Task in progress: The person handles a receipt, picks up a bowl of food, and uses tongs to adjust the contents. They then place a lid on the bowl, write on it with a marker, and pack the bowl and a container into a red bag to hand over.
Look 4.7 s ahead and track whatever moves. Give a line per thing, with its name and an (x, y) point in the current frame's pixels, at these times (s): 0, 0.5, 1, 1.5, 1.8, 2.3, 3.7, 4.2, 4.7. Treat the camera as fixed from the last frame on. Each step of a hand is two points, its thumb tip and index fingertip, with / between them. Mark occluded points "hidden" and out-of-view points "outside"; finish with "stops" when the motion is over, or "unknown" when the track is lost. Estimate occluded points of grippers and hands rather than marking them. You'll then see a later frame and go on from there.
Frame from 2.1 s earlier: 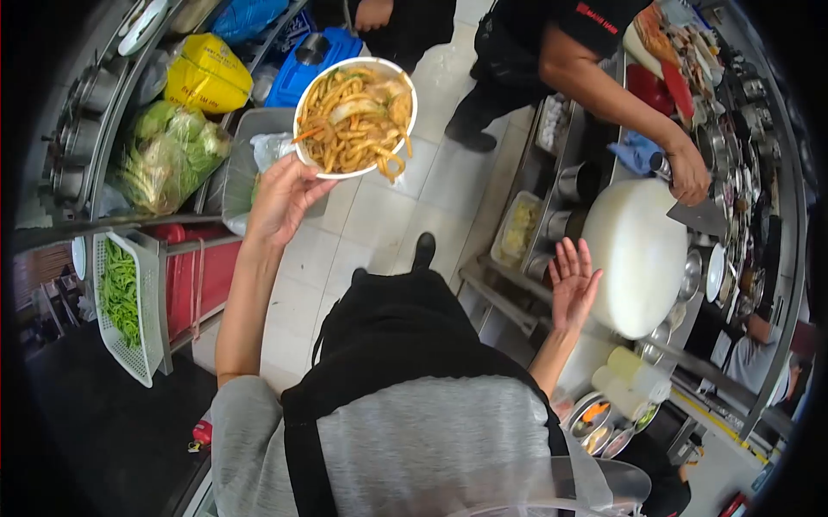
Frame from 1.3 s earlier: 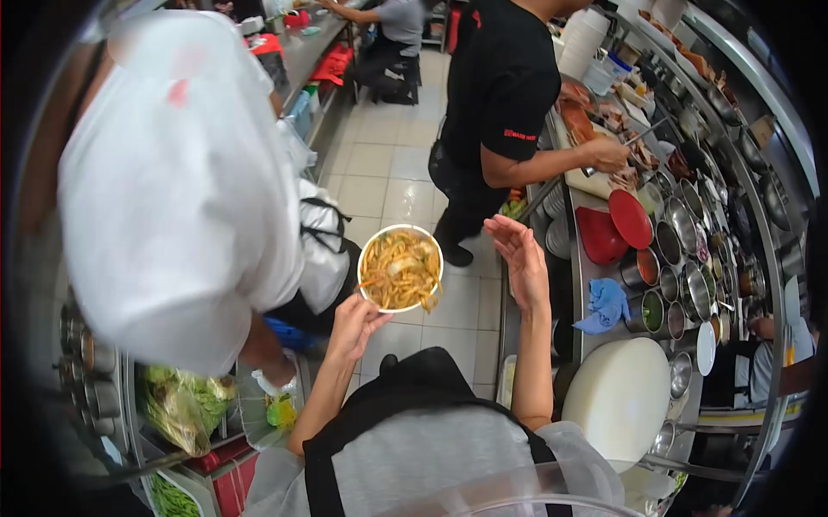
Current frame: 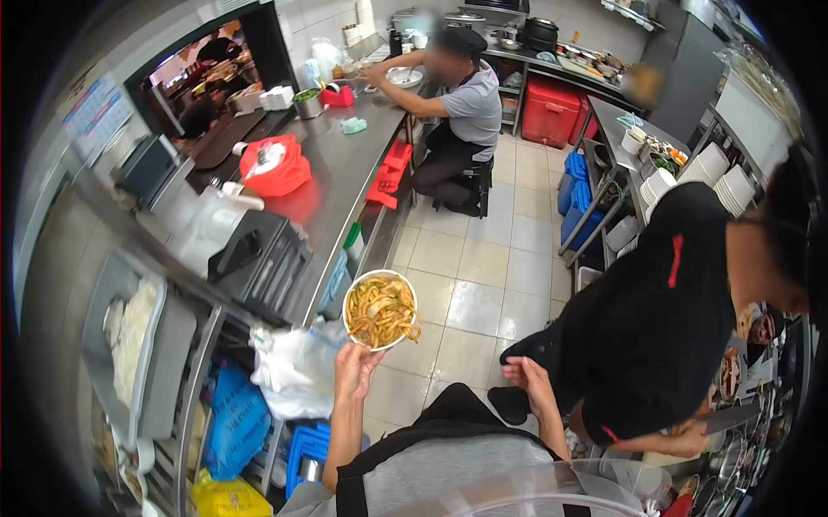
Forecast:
white paper bowl of noodles: (380, 310) (356, 177) (333, 148) stops
left hand: (365, 347)/(367, 341) (346, 195)/(347, 196) (331, 158)/(333, 159) (471, 127)/(470, 130) (516, 87)/(516, 88) (517, 68)/(517, 69) (465, 39)/(464, 40) (476, 41)/(476, 42) (496, 45)/(495, 46)
right hand: (525, 359)/(509, 361) (519, 216)/(510, 222) (493, 255)/(491, 264) (521, 283)/(519, 289) (556, 196)/(555, 202) (535, 86)/(532, 90) (403, 33)/(399, 31) (381, 41)/(380, 40) (425, 18)/(424, 15)

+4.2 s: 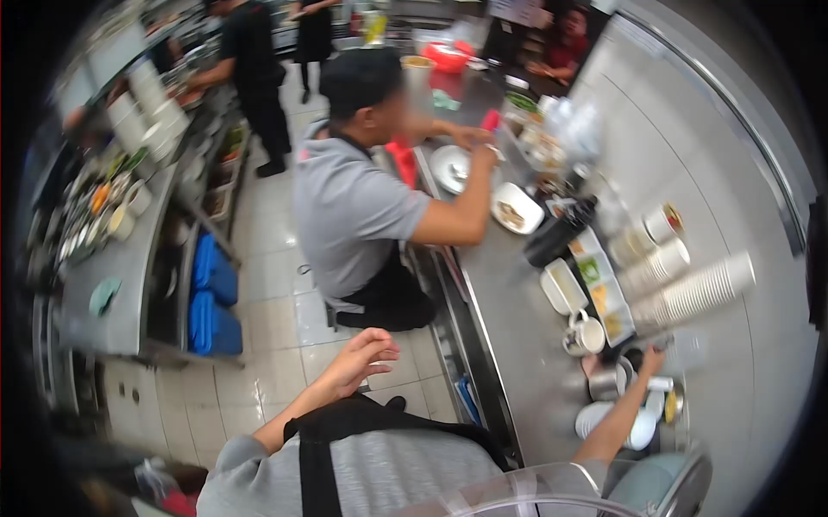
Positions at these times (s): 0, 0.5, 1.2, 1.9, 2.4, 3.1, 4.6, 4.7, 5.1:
metal tongs: hidden (651, 410) (174, 314) (179, 214) (233, 154) (325, 90) (426, 79) stops
left hand: (386, 341)/(386, 341) (308, 347)/(309, 347) (181, 326)/(178, 301) (184, 217)/(193, 214) (223, 151)/(235, 140) (316, 74)/(325, 70) (416, 67)/(418, 71) stops
right hand: (650, 342)/(656, 348) (647, 393)/(661, 401) (157, 320)/(160, 309) (178, 205)/(185, 216) (229, 173)/(240, 172) (313, 93)/(317, 98) (424, 77)/(418, 82) (423, 78)/(413, 81) (424, 74)/(413, 76)

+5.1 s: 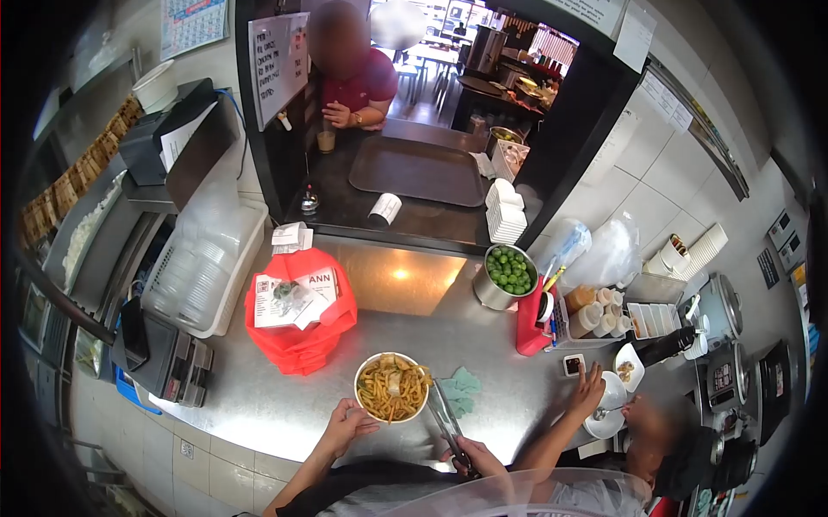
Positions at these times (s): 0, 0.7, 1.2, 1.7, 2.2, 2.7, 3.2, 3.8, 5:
metal tongs: (449, 424) (459, 413) (436, 385) (436, 383) (436, 383) (445, 379) (416, 366) (443, 406) (427, 380)
right hand: (460, 437)/(447, 455) (467, 425)/(455, 435) (447, 409)/(456, 387) (447, 408)/(453, 382) (454, 406)/(455, 379) (458, 395)/(455, 377) (440, 368)/(438, 362) (469, 419)/(471, 399) (457, 374)/(453, 368)

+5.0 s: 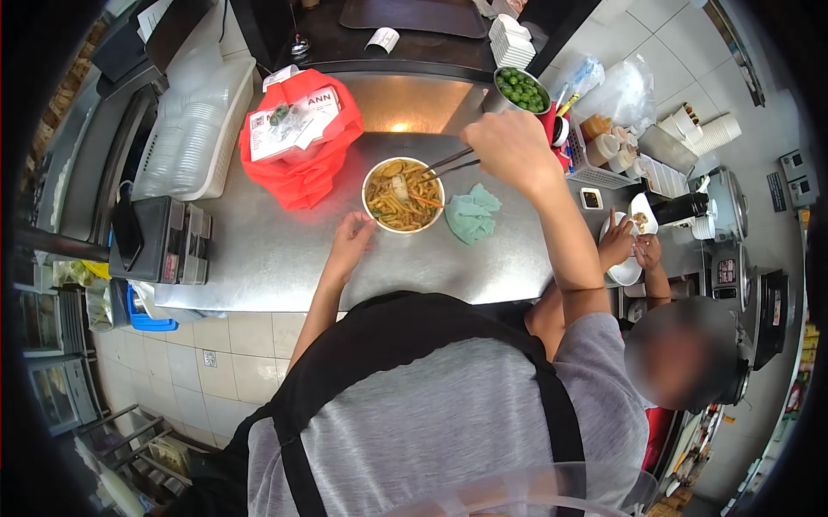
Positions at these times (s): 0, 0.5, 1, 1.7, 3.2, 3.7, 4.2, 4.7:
metal tongs: (450, 163) (416, 170) (430, 200) (436, 199) (467, 174) (436, 155) (437, 161) (457, 178)
left hand: (373, 223)/(371, 222) (374, 221)/(372, 222) (374, 224)/(373, 225) (372, 225)/(370, 223) (361, 243)/(359, 241) (332, 240)/(330, 237) (339, 236)/(338, 230) (353, 249)/(356, 242)
right hand: (484, 154)/(479, 147) (449, 163)/(445, 155) (464, 188)/(459, 178) (469, 192)/(459, 178) (502, 185)/(497, 166) (469, 158)/(463, 147) (469, 161)/(465, 152) (491, 192)/(490, 169)

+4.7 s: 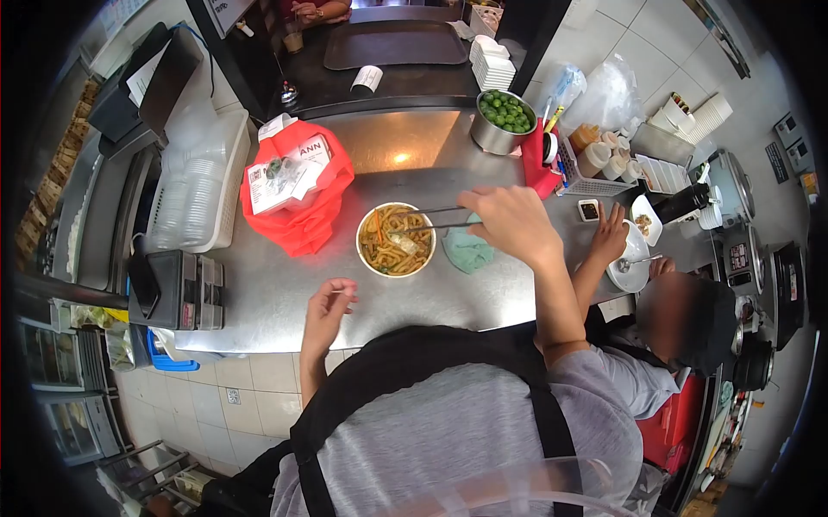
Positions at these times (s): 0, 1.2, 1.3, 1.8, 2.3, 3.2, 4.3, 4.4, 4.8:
metal tongs: (440, 218) (450, 242) (450, 241) (441, 250) (474, 288) outside (693, 457) (694, 440) (734, 298)
left hand: (352, 293)/(355, 285) (459, 268)/(473, 253) (457, 267)/(472, 253) (448, 274)/(467, 254) (441, 361)/(475, 319) (580, 505)/(581, 496) (707, 419)/(707, 418) (709, 411)/(709, 410) (713, 373)/(713, 369)
right hand: (474, 228)/(470, 205) (478, 273)/(481, 249) (476, 272)/(482, 241) (464, 282)/(472, 247) (477, 330)/(473, 308) outside (692, 459)/(693, 453) (696, 441)/(694, 436) (728, 315)/(731, 304)

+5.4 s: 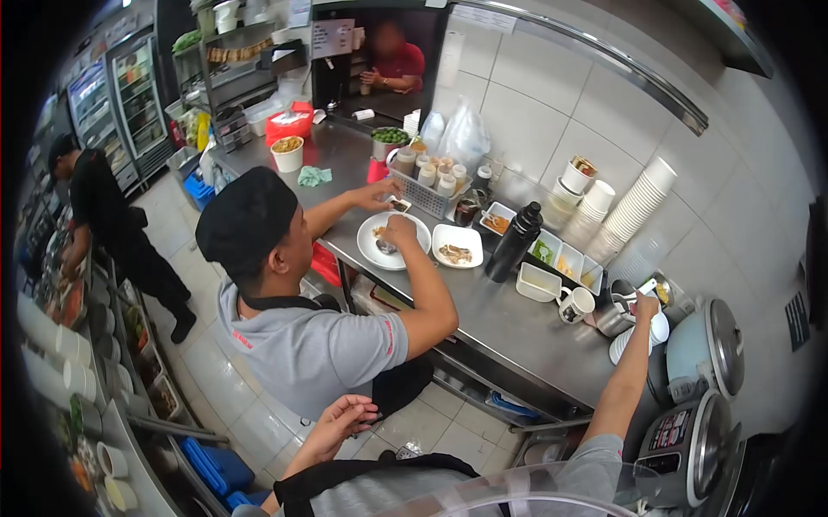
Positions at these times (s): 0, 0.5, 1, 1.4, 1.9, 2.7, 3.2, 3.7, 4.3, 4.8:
light green cloth: (314, 176) (314, 176) (314, 176) (314, 176) (314, 176) (314, 176) (313, 174) (277, 175) (311, 163) (302, 158)
left hand: (359, 407)/(368, 402) (369, 418)/(377, 413) (327, 416)/(337, 412) (183, 358)/(194, 355) (133, 310)/(140, 303) (180, 206)/(187, 206) (245, 170)/(255, 165) (272, 163)/(275, 160) (272, 130)/(275, 132) (281, 139)/(282, 143)
right hand: (637, 293)/(639, 299) (629, 287)/(631, 289) (623, 320)/(630, 322) (511, 382)/(509, 341) (163, 290)/(158, 294) (209, 182)/(206, 182) (298, 177)/(303, 168) (279, 167)/(280, 167) (313, 148)/(312, 150) (302, 143)/(302, 139)

